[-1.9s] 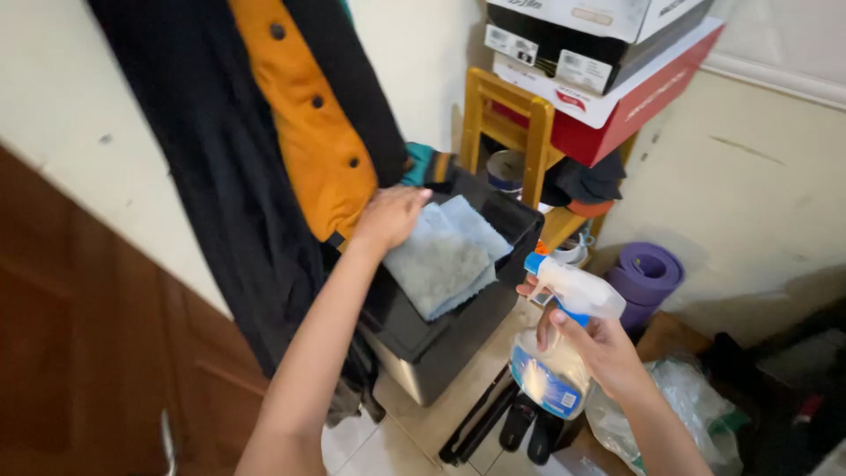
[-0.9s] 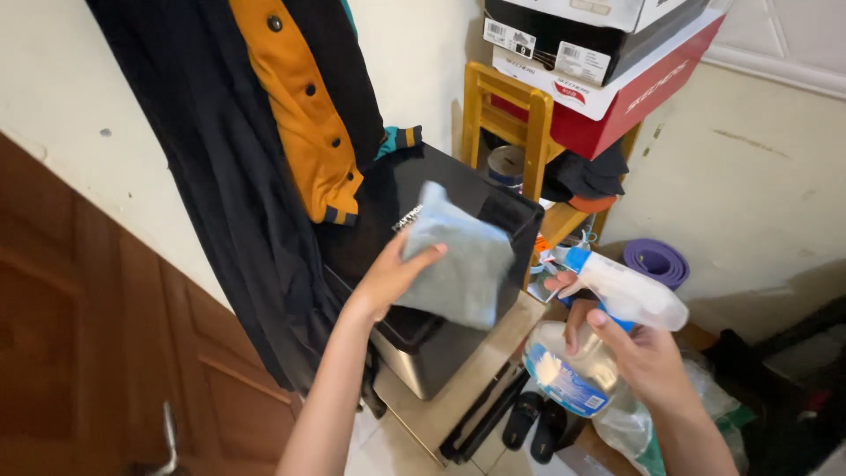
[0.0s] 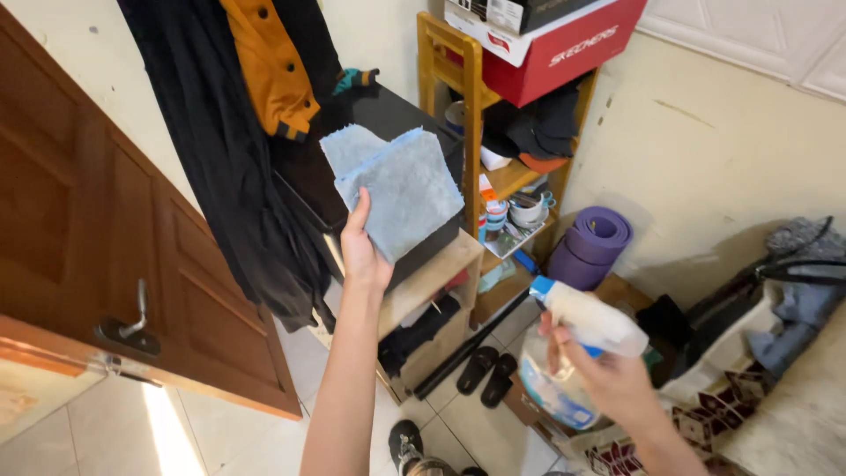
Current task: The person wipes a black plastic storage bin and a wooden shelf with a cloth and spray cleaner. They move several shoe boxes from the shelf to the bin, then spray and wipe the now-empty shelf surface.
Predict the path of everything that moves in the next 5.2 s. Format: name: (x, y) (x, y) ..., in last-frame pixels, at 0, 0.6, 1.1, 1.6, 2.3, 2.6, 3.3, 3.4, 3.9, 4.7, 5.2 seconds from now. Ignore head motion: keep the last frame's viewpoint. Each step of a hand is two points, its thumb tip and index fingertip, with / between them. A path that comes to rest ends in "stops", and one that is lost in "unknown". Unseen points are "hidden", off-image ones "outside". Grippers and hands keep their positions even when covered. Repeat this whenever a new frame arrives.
light blue cleaning cloth: (395, 189) (396, 213) (385, 221) (353, 257) (394, 305) (389, 245) (465, 213) (467, 216) (450, 245) (449, 296) (422, 321)
clear spray bottle with blue label: (571, 357) (577, 390) (523, 381) (435, 415) (398, 365) (396, 290) (418, 224) (410, 212) (328, 149) (326, 167) (326, 167)
left hand: (362, 191)/(379, 177) (361, 217)/(380, 202) (346, 218)/(369, 205) (316, 248)/(346, 239) (391, 295)/(411, 290) (398, 326)/(415, 266) (431, 237)/(432, 213) (421, 225)/(424, 186) (344, 135)/(333, 128) (299, 296)/(278, 279) (374, 380)/(355, 348)
right hand: (558, 333)/(550, 318) (556, 370)/(552, 354) (510, 352)/(503, 325) (427, 383)/(427, 358) (423, 324)/(422, 299) (393, 254)/(403, 227) (457, 237)/(456, 204) (451, 234)/(452, 223) (463, 228)/(458, 231) (438, 313)/(436, 286) (445, 335)/(405, 325)

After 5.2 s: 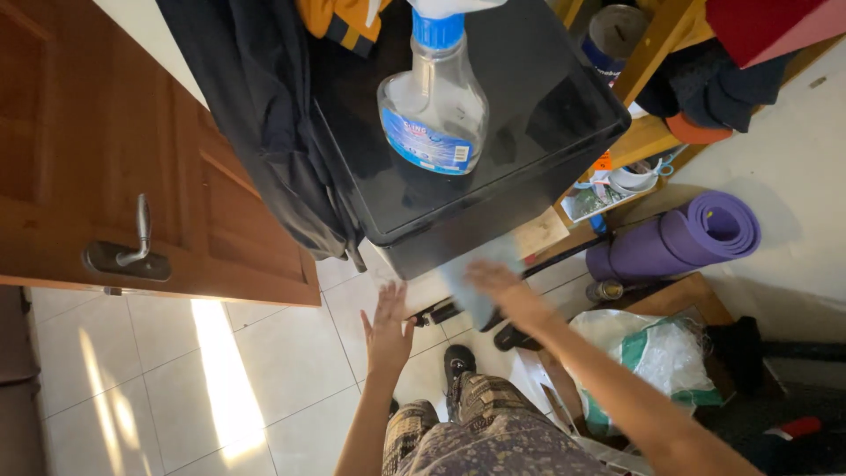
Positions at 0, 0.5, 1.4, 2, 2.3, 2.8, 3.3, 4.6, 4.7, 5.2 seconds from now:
light blue cleaning cloth: (482, 278) (473, 286) (494, 276) (390, 266) (359, 205) (364, 241) (465, 292) (561, 208) (570, 207) (508, 139)
long black garment: (264, 119) (264, 119) (264, 119) (290, 86) (280, 82) (258, 58) stops
left hand: (412, 321)/(400, 283) (402, 319)/(408, 289) (355, 212)/(357, 189) (312, 187)/(312, 187) (315, 206)/(318, 191) (329, 229)/(340, 201) (371, 275)/(387, 249) (493, 258)/(526, 229) (498, 256)/(533, 228) (501, 265)/(534, 239)
right hand: (503, 300)/(462, 278) (474, 316)/(448, 280) (494, 300)/(472, 266) (387, 295)/(376, 258) (358, 221)/(356, 189) (361, 277)/(349, 234) (471, 318)/(445, 279) (558, 228)/(566, 203) (551, 213)/(559, 196) (508, 154)/(505, 143)

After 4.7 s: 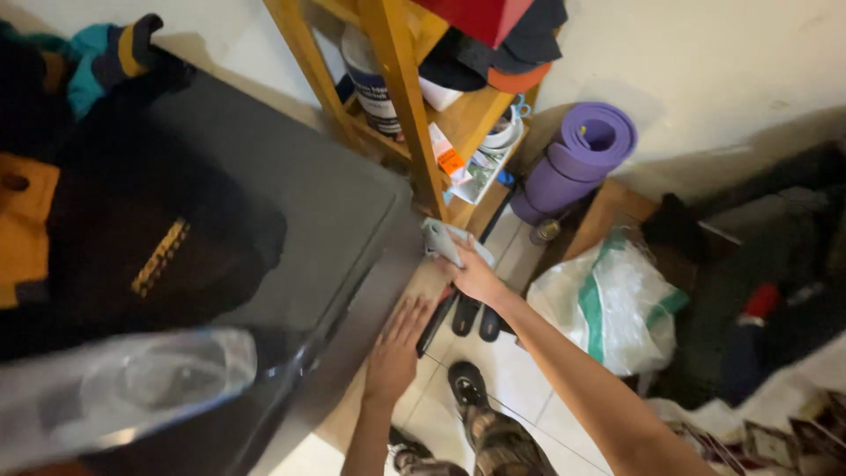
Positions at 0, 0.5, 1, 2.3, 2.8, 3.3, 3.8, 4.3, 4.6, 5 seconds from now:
light blue cleaning cloth: (452, 243) (355, 200) (426, 233) (365, 456) (353, 431) (323, 446) (292, 464) (347, 384) (320, 361) (293, 337)
long black garment: outside outside outside outside outside (63, 364) (103, 336) stops
left hand: (411, 346)/(426, 300) (421, 349)/(436, 303) (417, 349)/(432, 302) outside (228, 402)/(241, 373) (212, 367)/(216, 358) outside/(289, 455) (368, 405)/(373, 389) (274, 317)/(276, 312) (304, 347)/(303, 332)
right hand: (439, 260)/(435, 240) (365, 216)/(356, 205) (435, 254)/(423, 232) outside/(347, 460) (356, 434)/(362, 432) (323, 439)/(330, 426) (288, 459)/(275, 425) (276, 440)/(254, 415) (287, 426)/(262, 403) (284, 421)/(261, 400)

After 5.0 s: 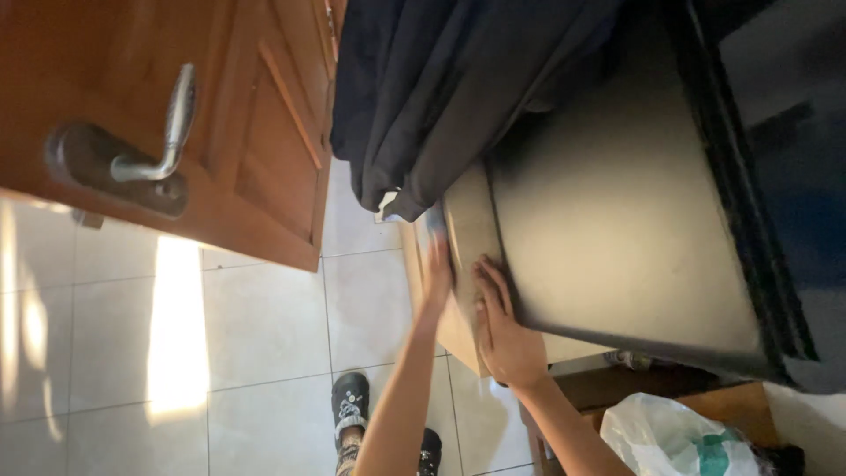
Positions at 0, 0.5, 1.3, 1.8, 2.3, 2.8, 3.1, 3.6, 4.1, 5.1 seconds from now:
light blue cleaning cloth: (435, 227) (420, 257) (430, 353) (415, 253) (415, 293) (416, 323) (412, 277) (410, 259) (413, 271) (406, 320)
left hand: (441, 245)/(440, 232) (435, 276)/(441, 269) (432, 353)/(440, 346) (429, 262)/(423, 240) (416, 216)/(419, 212) (420, 319)/(439, 322) (419, 293)/(435, 284) (419, 279)/(442, 270) (419, 297)/(432, 282) (415, 345)/(437, 334)
right hand: (481, 304)/(479, 268) (471, 305)/(468, 268) (460, 315)/(459, 279) (459, 318)/(458, 281) (452, 308)/(452, 269) (449, 309)/(444, 267) (446, 318)/(443, 277) (444, 335)/(441, 292) (440, 333)/(439, 292) (434, 338)/(434, 289)

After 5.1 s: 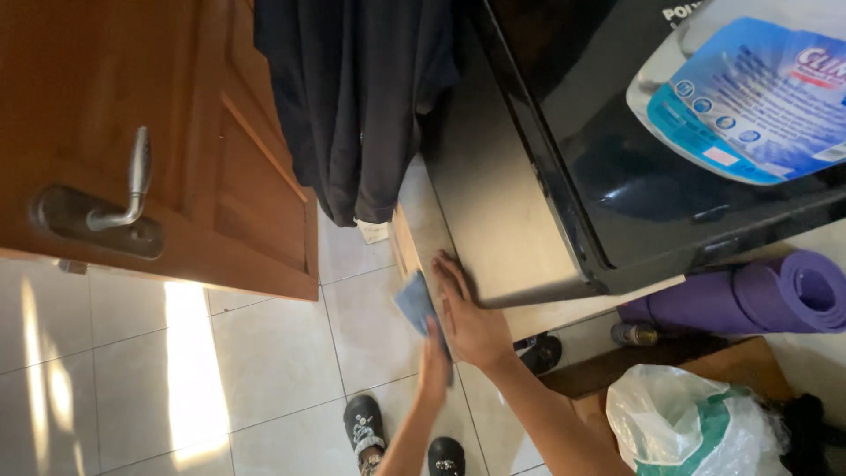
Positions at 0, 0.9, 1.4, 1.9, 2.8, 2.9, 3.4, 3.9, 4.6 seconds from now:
light blue cleaning cloth: (419, 307) (412, 254) (412, 258) (410, 252) (406, 242) (405, 241) (440, 310) (401, 203) (427, 305)
left hand: (430, 324)/(449, 318) (424, 271)/(443, 265) (422, 266)/(424, 264) (409, 222)/(410, 207) (417, 224)/(430, 231) (418, 240)/(427, 240) (450, 332)/(468, 321) (411, 188)/(410, 177) (444, 331)/(449, 314)
right hand: (444, 302)/(438, 262) (450, 289)/(439, 258) (445, 290)/(436, 259) (453, 286)/(444, 253) (455, 279)/(444, 249) (456, 278)/(443, 248) (452, 282)/(442, 254) (455, 289)/(443, 257) (441, 280)/(436, 250)

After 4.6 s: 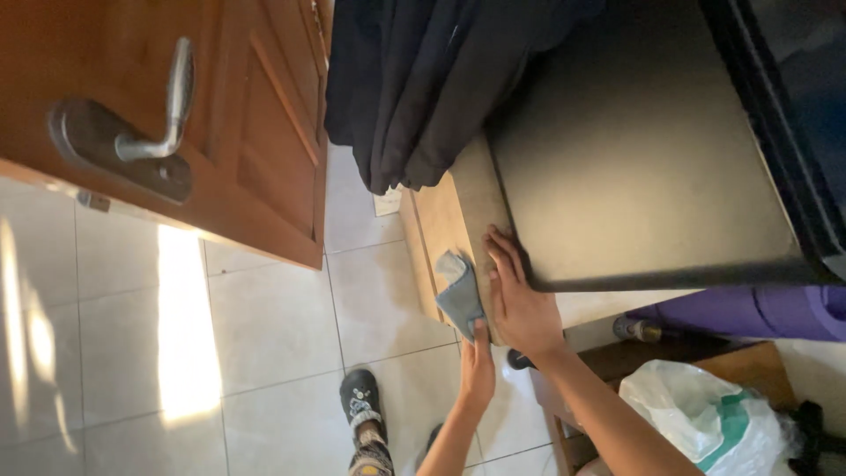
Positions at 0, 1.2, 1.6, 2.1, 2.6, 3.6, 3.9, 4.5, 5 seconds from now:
light blue cleaning cloth: (459, 294) (442, 309) (445, 297) (449, 274) (443, 365) (512, 358) (464, 268) (421, 170) (440, 288)
left hand: (478, 323)/(480, 304) (449, 313)/(462, 315) (435, 217)/(442, 212) (459, 291)/(481, 282) (425, 364)/(440, 352) (412, 315)/(438, 312) (392, 314)/(410, 305) (364, 318)/(386, 304) (394, 322)/(397, 313)
right hand: (493, 273)/(488, 239) (494, 271)/(486, 238) (494, 263)/(486, 231) (494, 275)/(486, 240) (482, 317)/(479, 274) (487, 406)/(510, 338) (452, 319)/(469, 257) (435, 183)/(449, 143) (454, 344)/(438, 285)

